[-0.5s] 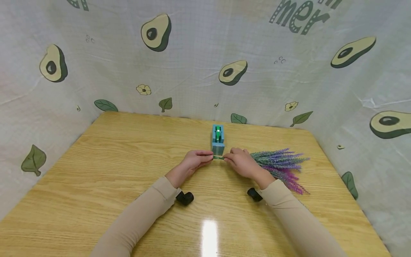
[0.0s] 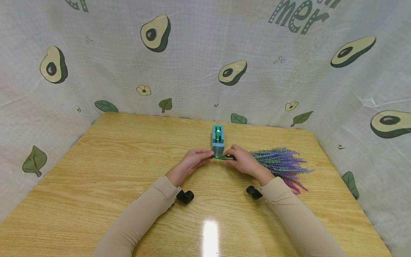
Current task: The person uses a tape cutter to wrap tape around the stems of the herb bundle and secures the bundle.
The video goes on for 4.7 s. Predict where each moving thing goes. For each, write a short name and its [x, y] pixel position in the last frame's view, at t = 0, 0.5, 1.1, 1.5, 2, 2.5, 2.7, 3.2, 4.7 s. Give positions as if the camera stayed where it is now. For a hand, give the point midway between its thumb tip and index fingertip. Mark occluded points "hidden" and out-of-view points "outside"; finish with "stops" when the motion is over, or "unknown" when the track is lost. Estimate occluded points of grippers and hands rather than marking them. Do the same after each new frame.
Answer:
purple lavender herb bundle: [270, 163] [270, 160] [271, 161] [271, 161] [271, 155] [270, 154] [270, 156] [270, 158] [276, 164]

